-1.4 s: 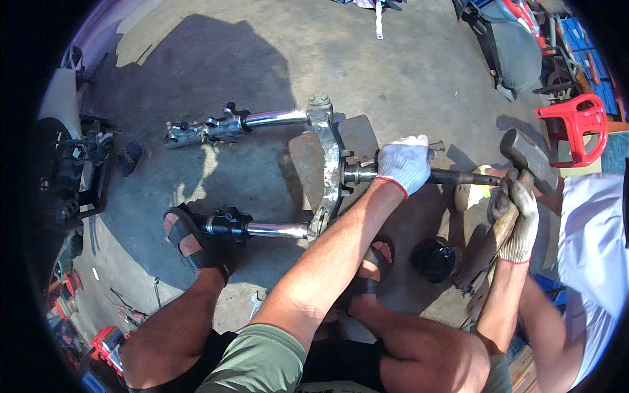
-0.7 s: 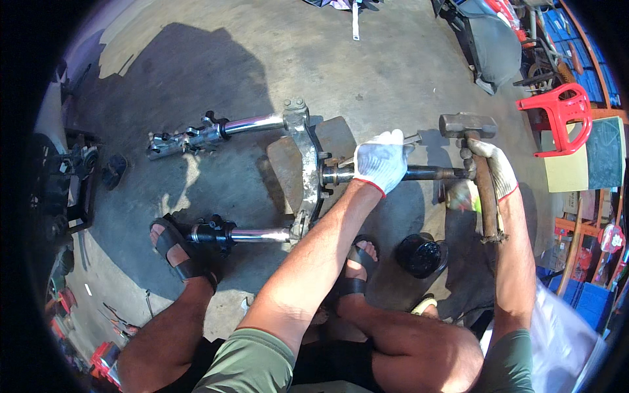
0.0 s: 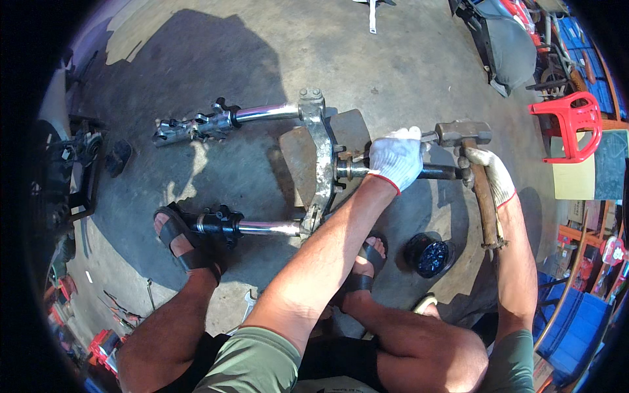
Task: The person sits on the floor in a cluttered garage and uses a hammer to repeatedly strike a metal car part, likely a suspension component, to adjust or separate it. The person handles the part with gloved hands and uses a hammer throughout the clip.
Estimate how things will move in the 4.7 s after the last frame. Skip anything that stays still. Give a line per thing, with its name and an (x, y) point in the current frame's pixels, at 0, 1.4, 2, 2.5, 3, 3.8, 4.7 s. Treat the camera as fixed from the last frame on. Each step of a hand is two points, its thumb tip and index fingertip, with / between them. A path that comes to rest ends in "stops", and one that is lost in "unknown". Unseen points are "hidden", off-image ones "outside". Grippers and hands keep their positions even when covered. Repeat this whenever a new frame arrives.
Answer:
sledgehammer with wooden handle: (475, 161) (482, 226) (468, 246) (452, 242) (458, 244) (447, 243) (453, 239)
steel chisel: (395, 147) (404, 199) (387, 195) (385, 193) (387, 192) stops
left hand: (422, 147)/(410, 143) (428, 214)/(421, 200) (407, 210)/(402, 198) (408, 207)/(403, 194) (410, 207)/(403, 193) (412, 213)/(402, 199) (413, 204)/(403, 192)
right hand: (471, 149)/(463, 154) (476, 226)/(472, 214) (464, 243)/(463, 234) (446, 241)/(445, 237) (453, 241)/(451, 239) (439, 247)/(436, 239) (442, 242)/(439, 237)

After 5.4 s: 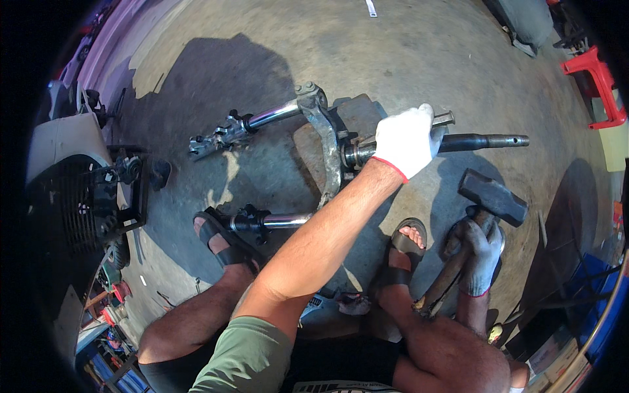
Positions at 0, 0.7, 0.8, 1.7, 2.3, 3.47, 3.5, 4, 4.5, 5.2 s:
sledgehammer with wooden handle: (481, 220) (521, 137) (529, 123) (504, 146) (497, 223) (488, 231) (489, 231) (484, 224) (515, 190) (508, 111)
steel chisel: (407, 132) (406, 131) (408, 132) (413, 131) (409, 178) (404, 173) (404, 173) (415, 148) (406, 130) (407, 124)
left hand: (438, 129)/(423, 122) (437, 128)/(421, 121) (439, 128)/(424, 123) (442, 128)/(427, 122) (437, 196)/(427, 181) (433, 187)/(423, 177) (433, 187)/(424, 177) (454, 147)/(440, 139) (437, 124)/(422, 120) (435, 116)/(421, 112)
right hand: (470, 222)/(469, 215) (514, 132)/(510, 133) (524, 120)/(518, 122) (502, 148)/(493, 146) (491, 225)/(487, 214) (474, 229)/(474, 223) (477, 229)/(478, 222) (475, 223)/(471, 222) (508, 193)/(502, 188) (504, 107)/(497, 110)

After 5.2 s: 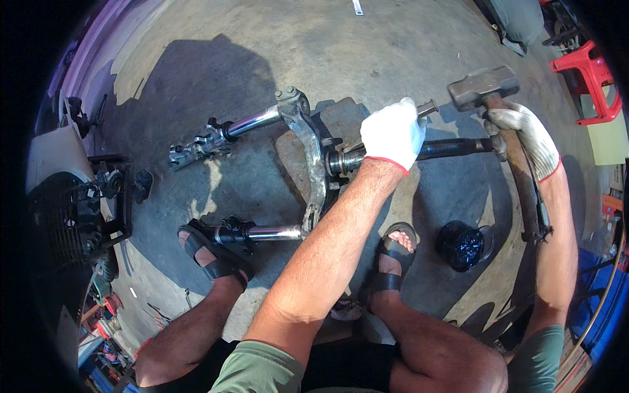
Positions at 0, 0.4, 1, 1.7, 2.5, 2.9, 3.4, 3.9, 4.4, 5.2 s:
sledgehammer with wooden handle: (498, 115) (510, 99) (501, 191) (460, 236) (460, 237) (458, 233) (470, 225) (500, 194) (498, 115) (500, 114)
steel chisel: (392, 129) (390, 129) (404, 184) (390, 185) (390, 182) (388, 178) (393, 136) (391, 131) (390, 128) (388, 127)
left hand: (421, 120)/(406, 116) (416, 121)/(403, 117) (428, 196)/(420, 182) (415, 199)/(409, 186) (418, 195)/(409, 184) (418, 189)/(409, 177) (427, 135)/(411, 128) (421, 126)/(407, 122) (418, 117)/(404, 115) (417, 119)/(400, 116)
right hand: (495, 112)/(487, 114) (507, 94)/(498, 97) (496, 196)/(488, 184) (450, 238)/(449, 230) (452, 238)/(451, 233) (451, 234)/(450, 231) (463, 227)/(458, 222) (493, 197)/(486, 192) (495, 111)/(489, 118) (499, 109)/(491, 116)

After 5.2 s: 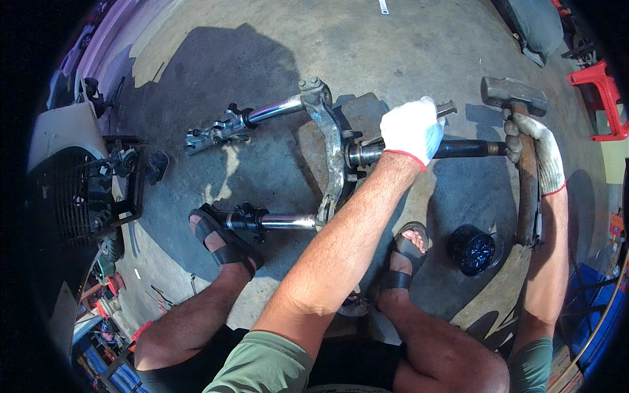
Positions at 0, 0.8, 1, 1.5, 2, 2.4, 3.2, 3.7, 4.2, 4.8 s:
sledgehammer with wooden handle: (521, 120) (489, 230) (482, 231) (479, 238) (487, 242) (489, 242) (472, 234) (508, 193) (502, 121) (497, 129)
steel chisel: (411, 125) (409, 181) (407, 178) (406, 178) (407, 176) (407, 175) (412, 132) (407, 123) (411, 123) (404, 123)
left hand: (440, 119)/(423, 114) (437, 198)/(429, 184) (434, 196)/(426, 182) (430, 191)/(425, 181) (433, 189)/(424, 179) (433, 190)/(424, 179) (444, 133)/(429, 126) (438, 118)/(421, 114) (440, 117)/(424, 112) (433, 118)/(416, 114)
right hand: (520, 115)/(512, 121) (485, 232)/(479, 222) (477, 234)/(471, 225) (471, 239)/(468, 234) (475, 240)/(474, 235) (478, 242)/(476, 236) (464, 237)/(461, 229) (502, 193)/(497, 191) (497, 114)/(493, 126) (498, 126)/(487, 129)

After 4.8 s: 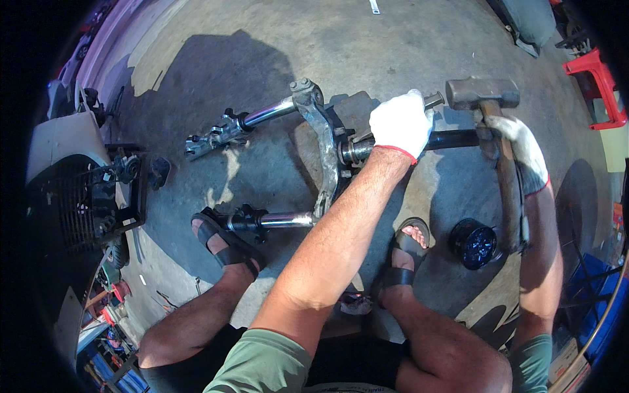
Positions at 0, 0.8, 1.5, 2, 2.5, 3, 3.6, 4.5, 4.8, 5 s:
sledgehammer with wooden handle: (493, 120) (483, 226) (469, 230) (474, 232) (488, 232) (480, 224) (486, 209) (514, 91) (482, 101) (492, 143)
steel chisel: (401, 119) (403, 177) (404, 172) (402, 172) (402, 171) (421, 154) (400, 115) (402, 113) (391, 113) (394, 115)
left hand: (430, 112)/(413, 109) (426, 191)/(421, 181) (428, 187)/(422, 176) (426, 186)/(421, 176) (431, 185)/(421, 176) (449, 161)/(438, 150) (431, 107)/(414, 104) (431, 104)/(413, 101) (420, 105)/(404, 103) (423, 108)/(407, 105)
right hand: (494, 117)/(484, 121) (477, 229)/(473, 218) (457, 234)/(458, 226) (464, 236)/(464, 228) (479, 232)/(478, 225) (471, 224)/(468, 221) (479, 212)/(477, 204) (509, 88)/(501, 95) (477, 102)/(471, 104) (491, 147)/(479, 143)

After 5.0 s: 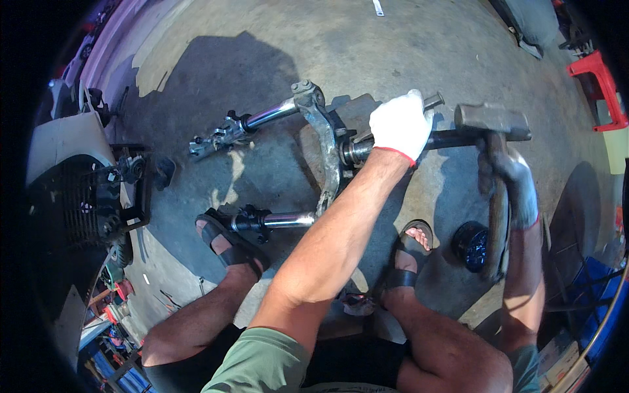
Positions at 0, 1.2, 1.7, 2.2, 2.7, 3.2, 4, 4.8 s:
sledgehammer with wooden handle: (496, 147) (482, 226) (474, 222) (474, 222) (470, 226) (510, 178) (516, 83) (491, 142)
steel chisel: (400, 119) (408, 169) (406, 165) (405, 161) (405, 119) (399, 110) (404, 111) (397, 115)
left hand: (428, 112)/(413, 108) (431, 181)/(426, 172) (433, 177)/(426, 169) (434, 173)/(424, 163) (436, 111)/(419, 107) (428, 99)/(413, 97) (433, 102)/(417, 99) (423, 109)/(408, 105)
right hand: (495, 151)/(484, 147) (473, 229)/(471, 221) (467, 222)/(464, 215) (463, 226)/(462, 216) (464, 228)/(460, 221) (506, 182)/(499, 180) (511, 79)/(504, 85) (483, 144)/(474, 139)

